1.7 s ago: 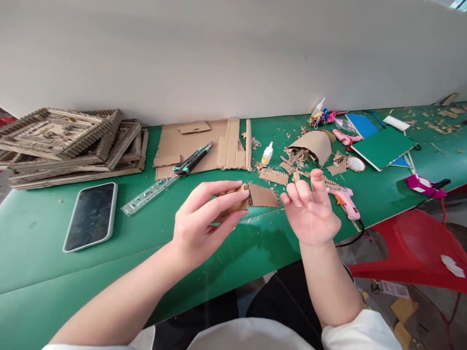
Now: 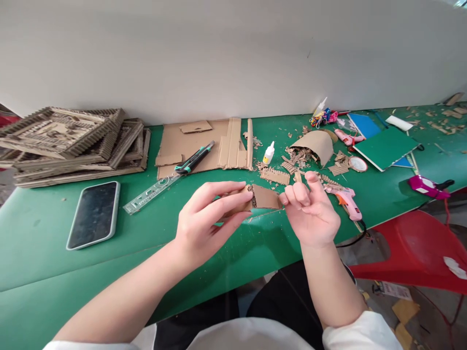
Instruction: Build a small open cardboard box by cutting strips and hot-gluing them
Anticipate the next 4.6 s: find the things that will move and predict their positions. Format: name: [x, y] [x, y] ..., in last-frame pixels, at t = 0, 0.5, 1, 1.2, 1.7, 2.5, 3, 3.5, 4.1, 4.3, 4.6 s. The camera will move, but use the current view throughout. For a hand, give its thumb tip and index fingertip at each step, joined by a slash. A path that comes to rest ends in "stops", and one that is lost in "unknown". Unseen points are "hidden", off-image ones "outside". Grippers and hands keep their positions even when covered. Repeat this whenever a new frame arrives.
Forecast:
partly built cardboard box: [256, 198] [257, 204] [260, 214] [260, 214] [259, 208] [257, 206] [254, 202] [251, 207] [236, 211] [218, 207] [190, 202]
left hand: [244, 207]/[253, 198] [253, 215]/[257, 203] [256, 223]/[260, 215] [257, 224]/[261, 217] [254, 219]/[258, 209] [255, 217]/[259, 209] [257, 214]/[256, 197] [90, 209]/[83, 188] [82, 220]/[96, 196] [60, 218]/[72, 191] [45, 204]/[54, 179]
right hand: [303, 208]/[310, 181] [267, 220]/[269, 199] [266, 226]/[265, 206] [265, 225]/[264, 207] [264, 218]/[264, 201] [263, 211]/[255, 200] [263, 207]/[260, 189] [263, 196]/[257, 179] [245, 198]/[240, 183] [228, 189]/[224, 173] [195, 177]/[192, 161]

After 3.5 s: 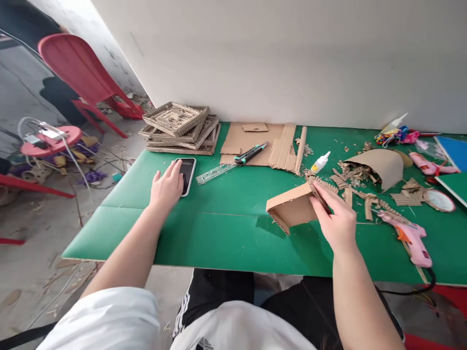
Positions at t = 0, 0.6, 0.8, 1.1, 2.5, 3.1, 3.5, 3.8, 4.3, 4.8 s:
partly built cardboard box: [299, 205] [284, 205] [270, 196] [250, 186] [222, 148] [243, 146] stops
left hand: [182, 173]/[181, 158] [176, 179]/[185, 165] [167, 174]/[175, 159] [164, 162]/[170, 148] [220, 161]/[221, 141] [193, 136]/[171, 102] [196, 137]/[174, 100] [197, 137]/[175, 101] [199, 136]/[182, 103] [202, 139]/[185, 103]
right hand: [313, 199]/[313, 182] [295, 196]/[293, 181] [284, 183]/[283, 169] [260, 166]/[259, 154] [234, 164]/[220, 129] [271, 146]/[269, 115] [269, 148]/[265, 117] [268, 150]/[261, 118] stops

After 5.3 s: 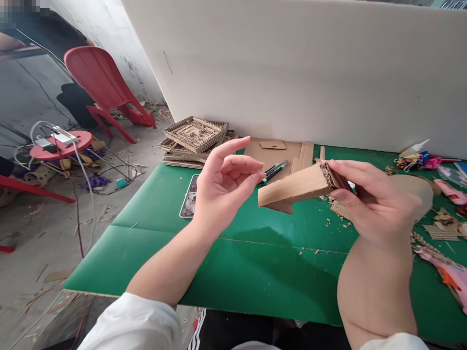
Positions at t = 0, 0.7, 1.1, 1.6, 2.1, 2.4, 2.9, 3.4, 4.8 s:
left hand: [259, 175]/[252, 140] [260, 175]/[252, 141] [263, 176]/[253, 140] [260, 174]/[255, 143] [263, 176]/[258, 150] [269, 180]/[263, 158] [265, 174]/[260, 159] [236, 202]/[231, 174] [193, 210]/[186, 192]

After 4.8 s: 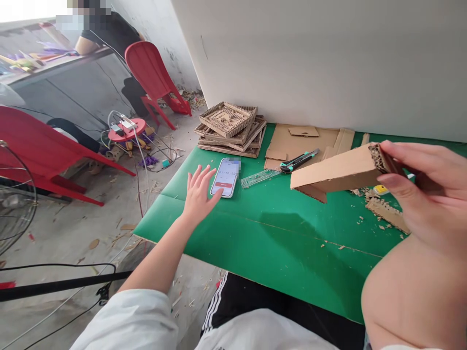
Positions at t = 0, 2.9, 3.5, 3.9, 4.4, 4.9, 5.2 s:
partly built cardboard box: [343, 172] [344, 178] [347, 173] [354, 165] [361, 172] [360, 172] [349, 163]
left hand: [222, 189]/[217, 173] [332, 217]/[335, 215] [348, 182]/[340, 156] [342, 177]/[362, 145] [347, 182]/[371, 159] [340, 178]/[368, 158] [341, 177]/[351, 147]
right hand: [373, 173]/[396, 144] [360, 183]/[344, 168] [361, 174]/[368, 146] [360, 182]/[386, 143] [365, 186]/[389, 156] [362, 188]/[380, 156] [363, 184]/[396, 140]

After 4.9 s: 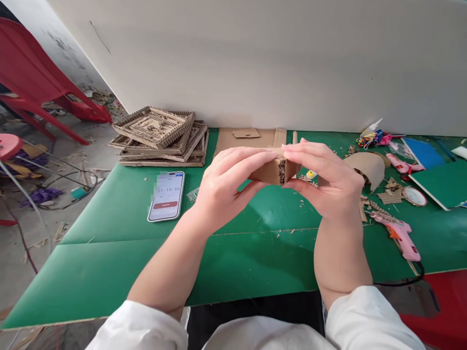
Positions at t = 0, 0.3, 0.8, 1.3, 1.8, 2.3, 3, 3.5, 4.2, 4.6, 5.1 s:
partly built cardboard box: [277, 169] [270, 162] [273, 168] [267, 177] [275, 168] [273, 180] [272, 178] [277, 169] [276, 168] [277, 170] [271, 167]
left hand: [265, 177]/[279, 156] [269, 175]/[268, 147] [267, 169]/[272, 147] [256, 167]/[262, 148] [252, 169]/[274, 150] [255, 173]/[276, 162] [258, 171]/[273, 157] [278, 188]/[275, 154] [282, 190]/[270, 158] [283, 189]/[272, 160] [280, 185]/[271, 157]
right hand: [282, 182]/[283, 154] [284, 178]/[293, 138] [282, 167]/[276, 145] [276, 166]/[269, 139] [278, 185]/[272, 151] [277, 199]/[281, 164] [273, 197]/[285, 151] [283, 190]/[295, 147] [285, 177]/[294, 145] [285, 180]/[294, 150] [279, 177]/[283, 147]

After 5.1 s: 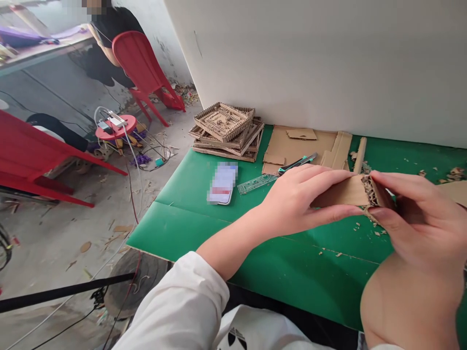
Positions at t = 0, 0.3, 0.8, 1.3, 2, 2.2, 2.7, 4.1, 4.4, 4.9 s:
partly built cardboard box: [356, 193] [356, 193] [357, 192] [363, 202] [367, 203] [366, 203] [367, 202] [348, 184] [351, 193] [362, 192]
left hand: [373, 221]/[356, 180] [369, 223]/[352, 181] [372, 225]/[362, 168] [380, 236]/[369, 186] [373, 232]/[369, 187] [373, 232]/[370, 187] [378, 235]/[369, 186] [320, 179]/[349, 164] [324, 180]/[358, 174] [355, 216]/[364, 170]
right hand: [358, 203]/[386, 176] [358, 203]/[384, 175] [357, 204]/[389, 175] [364, 220]/[388, 179] [364, 217]/[398, 181] [362, 217]/[396, 181] [364, 218]/[397, 182] [344, 202]/[374, 172] [349, 210]/[374, 180] [357, 211]/[395, 183]

